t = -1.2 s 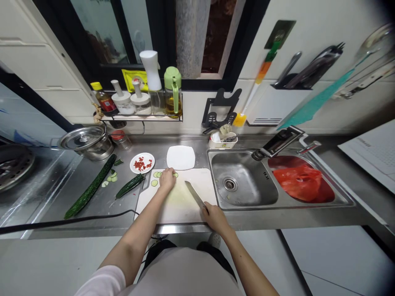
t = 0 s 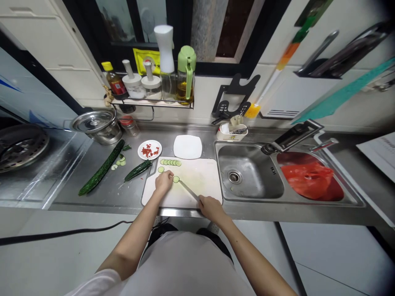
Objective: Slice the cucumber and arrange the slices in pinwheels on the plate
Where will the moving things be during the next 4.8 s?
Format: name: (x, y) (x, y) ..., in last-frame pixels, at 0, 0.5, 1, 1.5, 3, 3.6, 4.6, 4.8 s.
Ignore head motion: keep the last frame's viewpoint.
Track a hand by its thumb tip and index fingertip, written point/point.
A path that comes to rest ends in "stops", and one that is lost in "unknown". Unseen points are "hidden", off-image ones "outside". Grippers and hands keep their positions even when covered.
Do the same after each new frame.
kitchen knife: (192, 193) (191, 191) (189, 188) (187, 187) (187, 188) (190, 189) (197, 188) (197, 188)
cucumber slice: (176, 179) (176, 179) (176, 180) (176, 180) (175, 180) (176, 180) (162, 172) (161, 173)
left hand: (170, 177)/(173, 176) (171, 177)/(172, 176) (170, 177)/(172, 176) (171, 176)/(172, 176) (172, 178)/(175, 176) (172, 179)/(175, 176) (159, 172)/(159, 172) (158, 171)/(158, 170)
right hand: (202, 201)/(200, 202) (202, 200)/(200, 199) (199, 196)/(197, 196) (198, 194)/(195, 194) (198, 197)/(195, 196) (201, 198)/(199, 199) (206, 196)/(205, 198) (206, 196)/(205, 199)

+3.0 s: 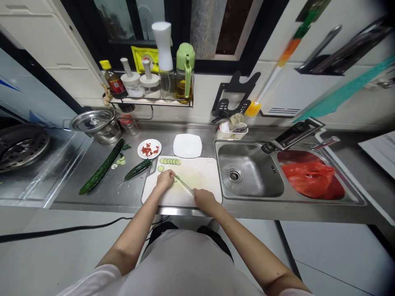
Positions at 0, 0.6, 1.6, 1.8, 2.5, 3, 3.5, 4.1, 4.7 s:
kitchen knife: (187, 187) (190, 188) (197, 186) (196, 187) (200, 187) (201, 187) (200, 187) (195, 191) (191, 193)
cucumber slice: (175, 178) (176, 179) (162, 171) stops
cucumber slice: hidden hidden hidden hidden hidden hidden (179, 163) (178, 178) (178, 178)
left hand: (171, 177)/(174, 175) (172, 178)/(174, 175) (159, 171)/(159, 170) (158, 170)/(158, 169) (175, 163)/(174, 161) (178, 163)/(176, 161) (175, 164)/(177, 161) (174, 174)/(177, 173) (174, 175)/(176, 174)
right hand: (197, 196)/(195, 195) (200, 197)/(198, 197) (205, 195)/(204, 197) (205, 195)/(205, 198) (208, 196)/(207, 198) (209, 197)/(208, 199) (208, 197)/(208, 199) (204, 200)/(202, 201) (199, 202)/(197, 203)

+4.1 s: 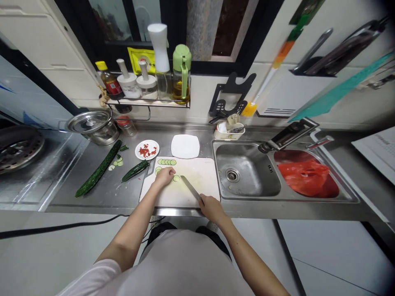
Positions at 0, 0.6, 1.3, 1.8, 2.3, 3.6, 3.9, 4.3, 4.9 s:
kitchen knife: (193, 192) (189, 193) (185, 190) (184, 189) (187, 192) (185, 189) (196, 191) (201, 189) (199, 187)
cucumber slice: (176, 178) (176, 178) (176, 178) (175, 179) (177, 179) (176, 180) (176, 180) (175, 179) (159, 176)
left hand: (172, 174)/(175, 173) (172, 175)/(174, 174) (172, 176)/(174, 174) (172, 176)/(174, 174) (173, 178)/(174, 175) (173, 179)/(175, 176) (175, 180)/(175, 177) (173, 178)/(172, 178) (157, 174)/(156, 175)
right hand: (202, 200)/(200, 202) (197, 203)/(195, 203) (195, 201)/(192, 199) (193, 199)/(191, 198) (197, 206)/(194, 203) (195, 202)/(192, 200) (204, 202)/(203, 202) (208, 198)/(207, 200) (205, 196)/(204, 199)

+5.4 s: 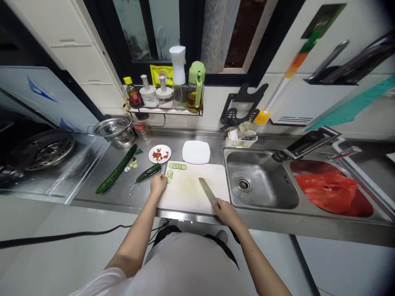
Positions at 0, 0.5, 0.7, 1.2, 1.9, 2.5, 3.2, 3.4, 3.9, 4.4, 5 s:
kitchen knife: (209, 194) (211, 194) (211, 194) (213, 193) (202, 196) (199, 195) stops
cucumber slice: hidden hidden hidden (184, 167) (187, 182) stops
left hand: (165, 178)/(166, 179) (169, 176)/(169, 173) (175, 172)/(175, 169) (182, 168)/(182, 166) (184, 180)/(186, 178) stops
right hand: (216, 203)/(215, 206) (217, 203)/(216, 206) (217, 205)/(216, 207) (218, 205)/(218, 202) (209, 204)/(209, 205) (207, 204)/(205, 204) (206, 204)/(204, 203) (205, 203)/(203, 201) (204, 201)/(202, 200) (206, 206)/(204, 205) (205, 204)/(203, 203)

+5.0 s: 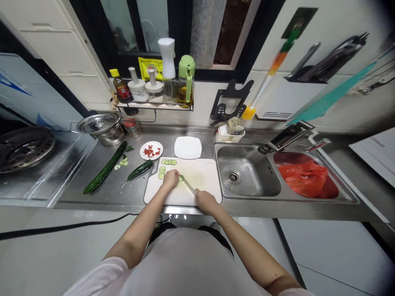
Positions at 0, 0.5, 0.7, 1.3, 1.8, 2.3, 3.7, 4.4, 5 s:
kitchen knife: (189, 187) (190, 187) (189, 186) (191, 189) (190, 187) (192, 188) (196, 182) stops
cucumber slice: (181, 178) (182, 178) (181, 178) (181, 178) (181, 177) (181, 179) (163, 179) stops
left hand: (176, 176)/(179, 176) (179, 179)/(179, 175) (178, 179)/(177, 172) (177, 179)/(178, 172) (176, 179)/(179, 173) (177, 179)/(179, 173) (162, 178)/(161, 178) (158, 177)/(158, 175) (174, 163)/(174, 160)

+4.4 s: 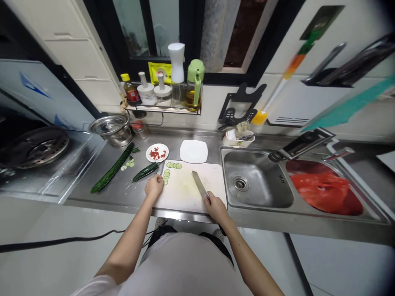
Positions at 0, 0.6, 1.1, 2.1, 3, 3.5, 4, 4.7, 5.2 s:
cucumber slice: (179, 166) (180, 166) (182, 170) (185, 179) stops
left hand: (162, 180)/(162, 178) (179, 167)/(179, 164) unknown

